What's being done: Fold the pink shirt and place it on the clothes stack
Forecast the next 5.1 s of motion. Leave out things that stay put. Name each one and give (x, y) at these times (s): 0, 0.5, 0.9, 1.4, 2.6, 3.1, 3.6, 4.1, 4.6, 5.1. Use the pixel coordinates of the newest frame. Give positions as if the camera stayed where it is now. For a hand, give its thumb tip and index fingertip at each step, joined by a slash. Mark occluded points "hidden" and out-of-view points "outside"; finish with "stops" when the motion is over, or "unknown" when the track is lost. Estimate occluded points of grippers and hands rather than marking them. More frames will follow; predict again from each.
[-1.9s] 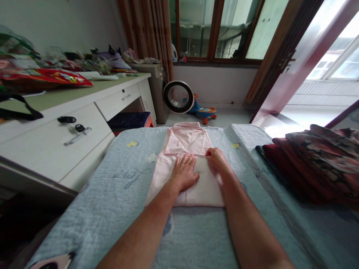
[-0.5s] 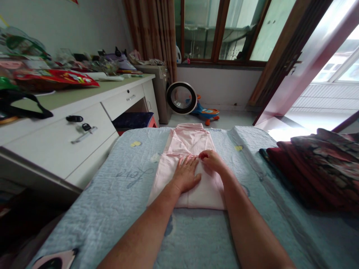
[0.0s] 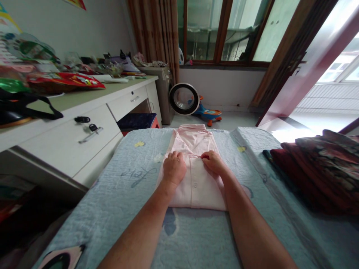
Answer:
left hand: (181, 159)/(182, 159) (190, 164)/(185, 156) (189, 161)/(189, 157) (193, 166)/(190, 157) (195, 167)/(186, 160) (196, 168)/(188, 156) (195, 168)/(193, 156) (196, 169)/(193, 157) unknown
right hand: (205, 160)/(200, 160) (204, 160)/(200, 161) (198, 159)/(194, 160) (197, 161)/(195, 159) (204, 160)/(199, 161) (202, 161)/(198, 160) (201, 163)/(198, 159) (209, 154)/(205, 153) (205, 158)/(202, 154) (208, 157)/(205, 152)

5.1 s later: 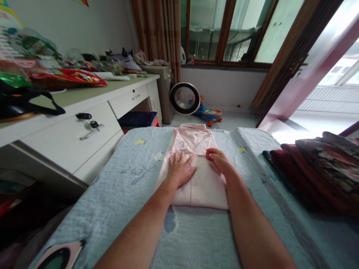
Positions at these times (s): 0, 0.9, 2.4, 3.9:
left hand: (196, 168)/(193, 155) (196, 168)/(193, 156) (187, 189)/(188, 172) (153, 182)/(163, 173)
right hand: (209, 156)/(206, 152) (207, 153)/(204, 152) (220, 208)/(212, 191) (234, 188)/(226, 178)

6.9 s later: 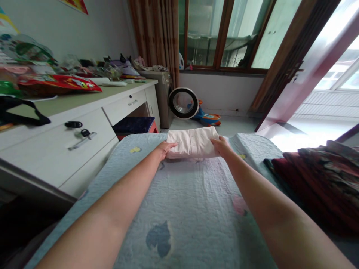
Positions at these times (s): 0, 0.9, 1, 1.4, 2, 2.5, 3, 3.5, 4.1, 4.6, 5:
pink shirt: (192, 143) (193, 232) (193, 234) (192, 231) (194, 229) (190, 235) (192, 233) (192, 222) (192, 221) stops
left hand: (180, 145)/(178, 143) (155, 243)/(157, 228) (146, 249)/(153, 238) outside/(147, 235) outside/(146, 237) outside/(143, 224) (144, 250)/(139, 225) (182, 257)/(181, 224) (191, 207)/(191, 189) (177, 197)/(171, 181) (151, 206)/(146, 188)
right hand: (211, 140)/(211, 139) (233, 221)/(231, 216) (234, 225)/(233, 215) (244, 227)/(238, 213) (243, 226)/(236, 214) (235, 236)/(232, 214) (198, 248)/(194, 232) (205, 230)/(204, 206) (195, 202)/(195, 185) (208, 195)/(214, 181) (212, 197)/(213, 184)

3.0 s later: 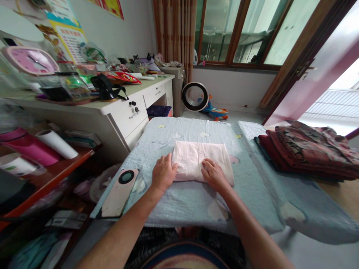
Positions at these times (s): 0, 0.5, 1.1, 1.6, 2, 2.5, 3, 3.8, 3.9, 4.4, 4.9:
left hand: (177, 164)/(173, 155) (194, 173)/(194, 161) (200, 155)/(200, 148) (191, 151)/(188, 144) (177, 152)/(173, 144) (177, 164)/(173, 153) unknown
right hand: (203, 168)/(201, 164) (208, 165)/(208, 157) (203, 153)/(203, 146) (211, 153)/(216, 147) (213, 153)/(215, 148) (189, 167)/(186, 169) (179, 176)/(179, 173) (182, 170)/(180, 172) (184, 171)/(180, 173) (178, 171)/(180, 172) (180, 171)/(180, 172)

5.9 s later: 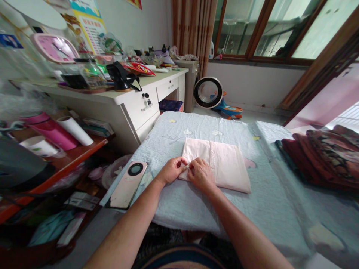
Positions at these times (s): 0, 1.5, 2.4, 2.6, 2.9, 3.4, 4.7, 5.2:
pink shirt: (215, 164) (215, 164) (214, 163) (212, 163) (213, 163) (213, 163) (216, 171) (214, 171)
left hand: (186, 168)/(187, 167) (186, 163)/(188, 165) (186, 165)/(182, 153) (187, 159)/(181, 148) (190, 151)/(188, 145) (195, 150)/(195, 146) (179, 171)/(185, 173) (198, 188)/(206, 173)
right hand: (190, 170)/(190, 170) (185, 172)/(189, 170) (204, 164)/(201, 161) (230, 159)/(229, 155) (239, 162)/(243, 157) (236, 159)/(237, 160) (254, 184)/(250, 182) (236, 196)/(227, 178)

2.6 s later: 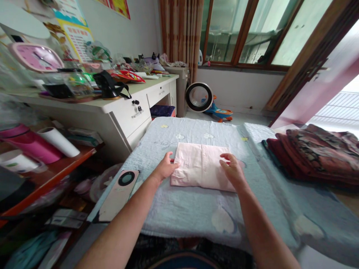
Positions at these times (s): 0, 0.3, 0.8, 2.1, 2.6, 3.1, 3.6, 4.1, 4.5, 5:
pink shirt: (204, 166) (205, 166) (205, 166) (207, 174) (206, 174) (206, 174) (209, 174) stops
left hand: (180, 164)/(174, 154) (182, 155)/(180, 150) (187, 154)/(187, 151) (172, 177)/(178, 178) (191, 193)/(199, 177) (186, 192)/(195, 192) (177, 173)/(179, 172) (180, 173)/(178, 164) (179, 173)/(175, 166) (176, 177)/(180, 164)
right hand: (220, 161)/(219, 157) (230, 163)/(233, 158) (227, 160)/(227, 161) (244, 184)/(240, 182) (228, 197)/(219, 180) (228, 195)/(219, 190) (199, 188)/(197, 175) (195, 197)/(195, 178) (198, 197)/(195, 180) (184, 193)/(180, 181)

